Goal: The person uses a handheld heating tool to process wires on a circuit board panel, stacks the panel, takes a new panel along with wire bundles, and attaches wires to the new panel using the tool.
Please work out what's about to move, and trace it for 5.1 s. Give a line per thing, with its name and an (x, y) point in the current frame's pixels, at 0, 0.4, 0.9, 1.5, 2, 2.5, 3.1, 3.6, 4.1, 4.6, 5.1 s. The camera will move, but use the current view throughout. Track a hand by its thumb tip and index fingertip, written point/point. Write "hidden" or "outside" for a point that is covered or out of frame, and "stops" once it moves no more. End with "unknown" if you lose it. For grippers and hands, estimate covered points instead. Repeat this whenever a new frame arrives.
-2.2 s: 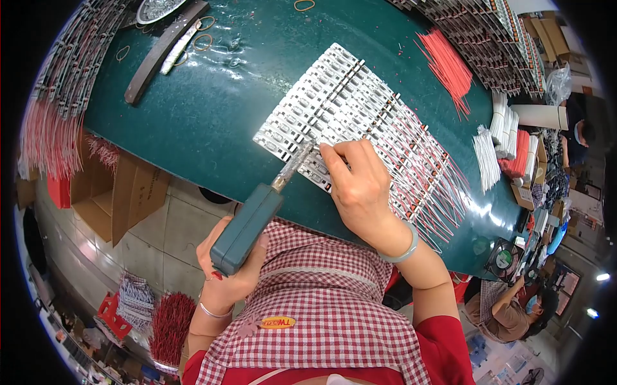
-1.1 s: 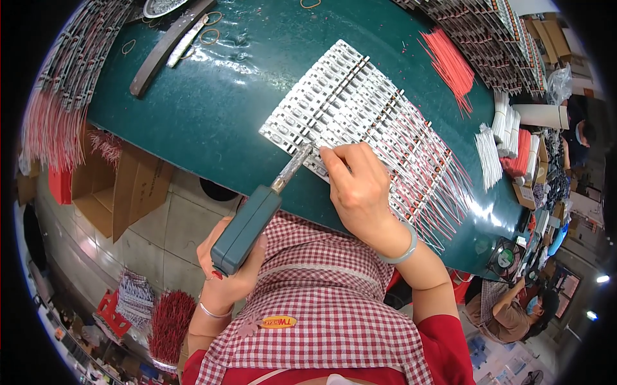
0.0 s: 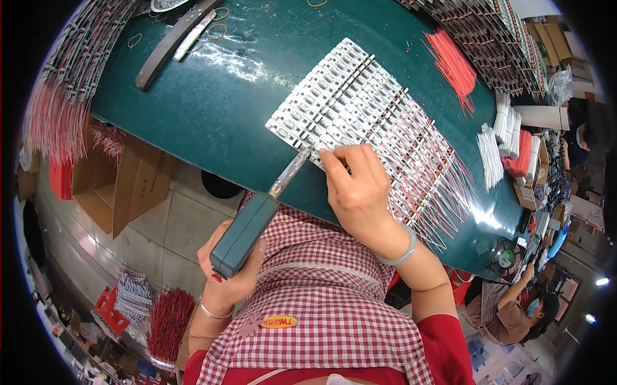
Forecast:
dark green soldering gun: (250, 227) (238, 233) (226, 227) (223, 225) (221, 225) (226, 232) (242, 232) (223, 236) (222, 200) (234, 186) (227, 183)
thin white wire: hidden hidden hidden hidden (436, 167) (350, 185) (347, 186) (348, 184) hidden hidden hidden
left hand: (260, 246)/(254, 233) (256, 249)/(247, 234) (249, 245)/(241, 227) (245, 241)/(230, 216) (244, 243)/(226, 217) (247, 249)/(237, 233) (257, 246)/(250, 236) (246, 251)/(233, 230) (245, 221)/(224, 190) (259, 206)/(238, 174) (253, 201)/(231, 172)
right hand: (330, 162)/(324, 152) (332, 171)/(326, 151) (384, 159)/(387, 149) (377, 155)/(383, 149) (444, 171)/(443, 163) (337, 176)/(342, 175) (334, 176)/(339, 176) (334, 175)/(339, 174) (444, 88)/(448, 84) (443, 78)/(443, 74) (459, 70)/(454, 63)

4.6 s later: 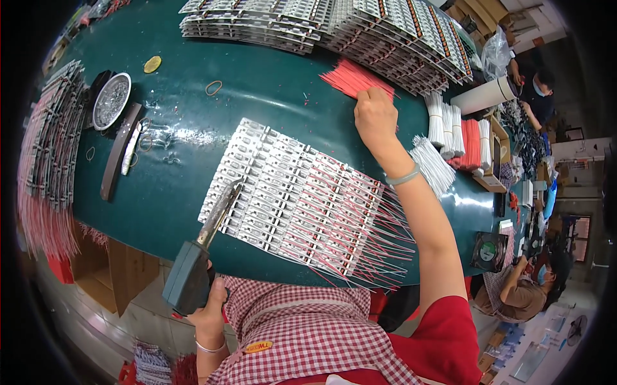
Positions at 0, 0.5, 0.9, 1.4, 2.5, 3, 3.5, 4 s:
dark green soldering gun: (193, 268) (187, 266) (185, 264) (179, 267) (208, 221) (209, 221) (223, 208) (236, 202)
small bunch of red wires: (361, 82) (362, 83) (374, 97) (360, 90) (357, 112) (356, 123) (313, 145) (316, 146)
left hand: (216, 279)/(193, 258) (211, 276)/(189, 257) (209, 276)/(187, 257) (207, 281)/(186, 257) (230, 240)/(211, 214) (232, 237)/(221, 226) (241, 226)/(230, 216) (249, 220)/(239, 208)
right hand: (363, 106)/(361, 103) (374, 93)/(368, 87) (368, 95)/(363, 97) (343, 111)/(342, 112) (335, 137)/(329, 134) (335, 143)/(337, 143) (306, 154)/(298, 138) (305, 160)/(297, 139)

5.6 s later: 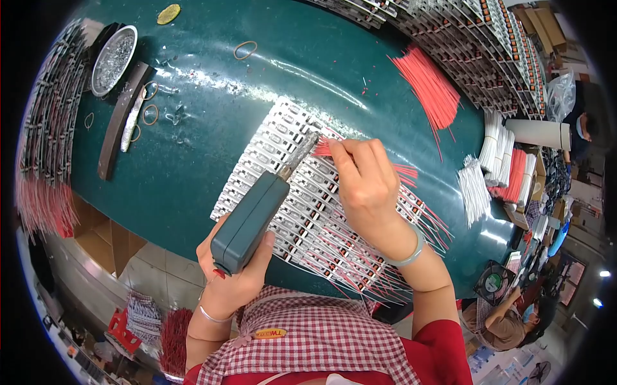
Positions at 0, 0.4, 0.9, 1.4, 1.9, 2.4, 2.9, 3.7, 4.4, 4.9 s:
dark green soldering gun: (255, 214) (242, 222) (246, 226) (249, 225) (238, 234) (247, 232) (232, 241) (242, 240) (232, 250) (239, 248)
small bunch of red wires: (364, 161) (365, 161) (360, 170) (359, 170) (357, 175) (355, 176) (353, 176) (349, 183) (344, 191) (343, 191)
left hand: (268, 235)/(260, 220) (261, 242)/(252, 226) (261, 245)/(254, 230) (263, 245)/(256, 232) (255, 253)/(246, 238) (259, 250)/(252, 238) (253, 258)/(243, 244) (253, 258)/(247, 248) (247, 266)/(239, 254) (250, 263)/(242, 253)
right hand: (340, 165)/(338, 141) (338, 164)/(337, 142) (338, 170)/(330, 150) (334, 175)/(332, 150) (336, 176)/(327, 156) (328, 179)/(325, 160) (328, 179)/(325, 158) (324, 190)/(320, 163) (321, 196)/(314, 175) (319, 197)/(313, 173)

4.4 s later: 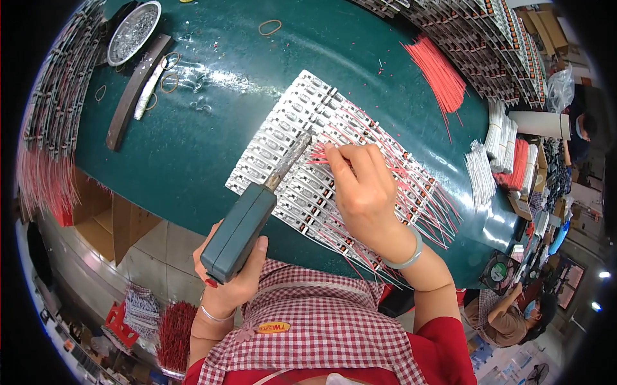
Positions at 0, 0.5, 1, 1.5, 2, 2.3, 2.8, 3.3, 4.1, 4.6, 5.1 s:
dark green soldering gun: (245, 223) (252, 221) (238, 232) (247, 230) (235, 237) (235, 238) (244, 237) (230, 245) (240, 245) (227, 253) (234, 252)
small bunch of red wires: (362, 164) (361, 164) (359, 167) (356, 171) (354, 172) (352, 176) (350, 178) (348, 180) (343, 187) (340, 193) (337, 196)
left hand: (260, 241)/(253, 227) (263, 238)/(256, 226) (256, 247)/(246, 232) (259, 247)/(251, 234) (252, 250)/(241, 236) (251, 254)/(242, 239) (254, 255)/(247, 242) (248, 258)/(239, 243) (249, 261)/(244, 248) (244, 265)/(234, 252) (246, 268)/(237, 253)
right hand: (338, 170)/(333, 147) (336, 171)/(332, 145) (336, 175)/(332, 147) (331, 179)/(327, 154) (332, 181)/(326, 155) (332, 188)/(324, 160) (329, 187)/(321, 162) (327, 187)/(320, 164) (325, 193)/(311, 171) (323, 197)/(307, 178) (318, 201)/(310, 179)

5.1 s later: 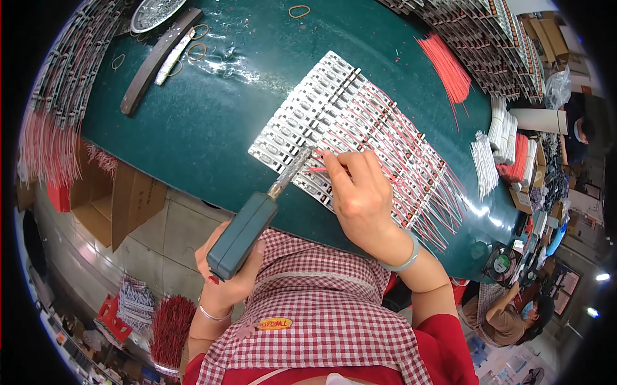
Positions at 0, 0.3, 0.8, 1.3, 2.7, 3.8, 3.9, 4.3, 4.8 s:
dark green soldering gun: (247, 227) (249, 225) (238, 235) (245, 234) (233, 240) (226, 246) (225, 246) (225, 247) (235, 245)
small bunch of red wires: (356, 170) (354, 171) (352, 177) (348, 177) (347, 183) (343, 184) (341, 187) (338, 191) (335, 196)
left hand: (258, 245)/(250, 228) (259, 245)/(251, 229) (254, 249)/(246, 234) (255, 251)/(249, 239) (249, 253)/(240, 240) (246, 260)/(235, 244) (245, 260)/(234, 244) (243, 260)/(233, 247) (248, 261)/(241, 251)
right hand: (336, 176)/(331, 153) (336, 174)/(332, 151) (333, 180)/(327, 159) (331, 181)/(324, 160) (331, 186)/(323, 162) (327, 183)/(318, 163) (327, 192)/(317, 164) (321, 188)/(308, 168) (317, 188)/(306, 178)

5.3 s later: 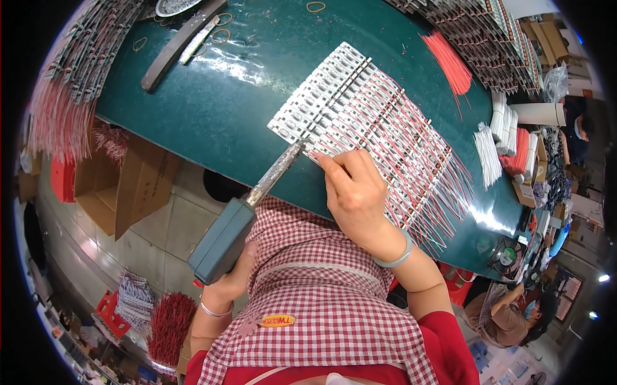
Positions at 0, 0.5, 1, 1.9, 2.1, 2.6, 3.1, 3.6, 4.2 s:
dark green soldering gun: (228, 232) (214, 208) (243, 172) (123, 273) (147, 296) (133, 238) (145, 171) (193, 138) (188, 143)
white circuit panel with red and white wires: (360, 126) (360, 126) (362, 133) (147, 5) (90, 18) stops
bare white circuit panel: hidden hidden outside outside outside outside outside (313, 118) (299, 127)
left hand: (250, 247)/(239, 225) (242, 227)/(222, 200) (270, 191)/(262, 168) (135, 262)/(123, 257) (155, 284)/(145, 280) (152, 228)/(133, 219) (177, 178)/(169, 156) (216, 151)/(207, 127) (214, 151)/(203, 133)
right hand: (330, 167)/(321, 157) (405, 100)/(401, 89) (390, 103)/(400, 101) outside unknown

